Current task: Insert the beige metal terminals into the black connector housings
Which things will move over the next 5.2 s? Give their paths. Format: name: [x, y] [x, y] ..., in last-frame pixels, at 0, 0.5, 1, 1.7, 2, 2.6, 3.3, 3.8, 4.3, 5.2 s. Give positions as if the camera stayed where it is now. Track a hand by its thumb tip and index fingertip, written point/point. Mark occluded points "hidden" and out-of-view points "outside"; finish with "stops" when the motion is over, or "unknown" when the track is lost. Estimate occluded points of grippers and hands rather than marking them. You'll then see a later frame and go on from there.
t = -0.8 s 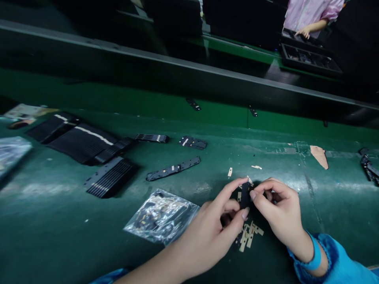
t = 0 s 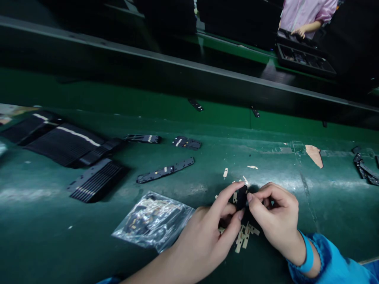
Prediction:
black connector housing: [242, 198] [242, 199] [242, 197] [243, 199] [243, 198] [245, 210] [240, 208] [241, 212] [243, 216] [284, 198]
left hand: [236, 213]/[245, 185] [237, 211]/[248, 187] [236, 211]/[246, 185] [238, 212]/[243, 185] [238, 210]/[241, 181] [240, 218]/[247, 185] [243, 205]/[249, 193] [244, 206]/[249, 198] [248, 211]/[257, 212] [246, 206]/[244, 194]
right hand: [252, 195]/[253, 208] [251, 195]/[252, 204] [250, 196]/[251, 202] [246, 194]/[250, 196] [239, 208]/[249, 210] [244, 211]/[253, 213] [245, 203]/[255, 196] [253, 198]/[257, 203] [249, 200]/[257, 204] [284, 205]/[290, 200]

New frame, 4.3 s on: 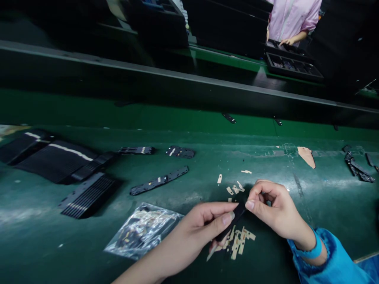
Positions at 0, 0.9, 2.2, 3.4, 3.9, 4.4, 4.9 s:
black connector housing: [232, 220] [276, 200] [327, 179] stops
small gold and black terminal strip: hidden [234, 208] [227, 218] [229, 205] [225, 205] [230, 211] [229, 213]
left hand: [239, 216]/[250, 217] [239, 211]/[238, 199] [225, 202]/[224, 217] [225, 210]/[229, 219] [221, 209]/[225, 221] [224, 213]/[229, 218] [223, 214]/[229, 226]
right hand: [240, 205]/[249, 208] [277, 207]/[284, 203] [233, 225]/[230, 234] [236, 208]/[234, 216] [233, 208]/[230, 213] [236, 212]/[232, 216] [238, 213]/[232, 221]

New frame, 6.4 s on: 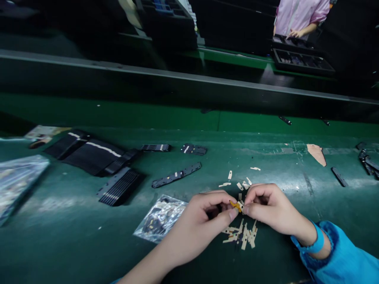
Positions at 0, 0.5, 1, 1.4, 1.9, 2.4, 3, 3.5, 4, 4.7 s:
left hand: [235, 210]/[238, 218] [231, 205]/[232, 219] [234, 209]/[238, 221] [234, 211]/[236, 226] [234, 210]/[236, 226] [234, 213]/[236, 227] [234, 208]/[235, 218] [234, 211]/[235, 221] [232, 205]/[236, 214] [233, 213]/[240, 221]
right hand: [243, 212]/[246, 214] [246, 203]/[241, 208] [248, 208]/[242, 217] [249, 210]/[242, 219] [247, 209]/[242, 217] [248, 211]/[243, 220] [240, 213]/[247, 214] [247, 214]/[248, 216] [248, 203]/[246, 204] [249, 212]/[243, 220]

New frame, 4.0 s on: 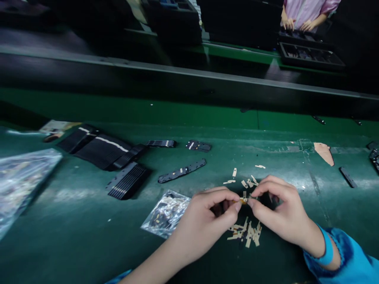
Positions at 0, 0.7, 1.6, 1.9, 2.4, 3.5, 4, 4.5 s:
small gold and black terminal strip: [244, 201] [246, 207] [239, 200] [253, 216] [248, 197] [250, 198] [247, 205] [249, 200]
left hand: [237, 203]/[241, 212] [238, 210]/[245, 219] [231, 199]/[236, 209] [239, 202]/[239, 195] [238, 198]/[242, 207] [246, 201]/[246, 199] [252, 207]/[241, 212] [249, 210]/[242, 217]
right hand: [253, 201]/[251, 203] [254, 210]/[248, 218] [264, 186]/[263, 194] [248, 192]/[246, 218] [250, 199]/[247, 200] [251, 200]/[252, 204] [242, 218]/[247, 215] [247, 204]/[252, 207]

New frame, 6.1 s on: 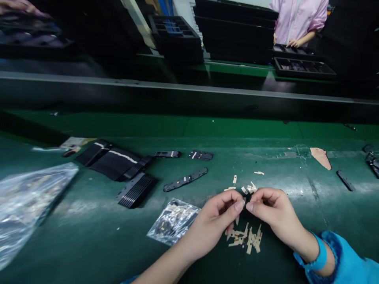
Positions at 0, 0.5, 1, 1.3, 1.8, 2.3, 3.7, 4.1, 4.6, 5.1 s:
black connector housing: [177, 184] [177, 184] [182, 180] [195, 182] [237, 219] [238, 196] [246, 200] stops
small gold and black terminal strip: [248, 200] [253, 200] [249, 198] [252, 178] [249, 187] [253, 171] [253, 190] stops
left hand: [248, 202]/[242, 214] [219, 184]/[221, 188] [194, 178]/[188, 182] [209, 183]/[209, 173] [243, 208]/[250, 202] [246, 200]/[248, 200] [249, 215]/[247, 183] stops
right hand: [243, 208]/[250, 210] [250, 201]/[253, 206] [252, 198]/[253, 201] [251, 201]/[252, 185] [253, 217]/[248, 188] [249, 198]/[256, 175] [255, 199]/[259, 202] stops

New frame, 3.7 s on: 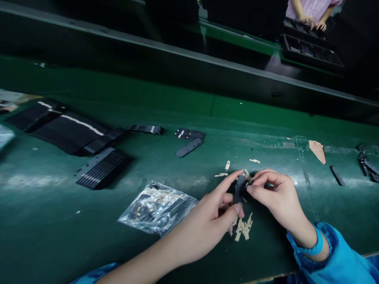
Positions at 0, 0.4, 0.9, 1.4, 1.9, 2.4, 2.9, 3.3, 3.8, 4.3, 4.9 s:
left hand: [241, 206]/[240, 172] [240, 203]/[241, 172] [241, 204]/[240, 173] [241, 203]/[240, 172] [242, 203]/[241, 173] [241, 203]/[240, 175] [240, 205]/[241, 176] [238, 203]/[242, 176] [237, 204]/[243, 176] stops

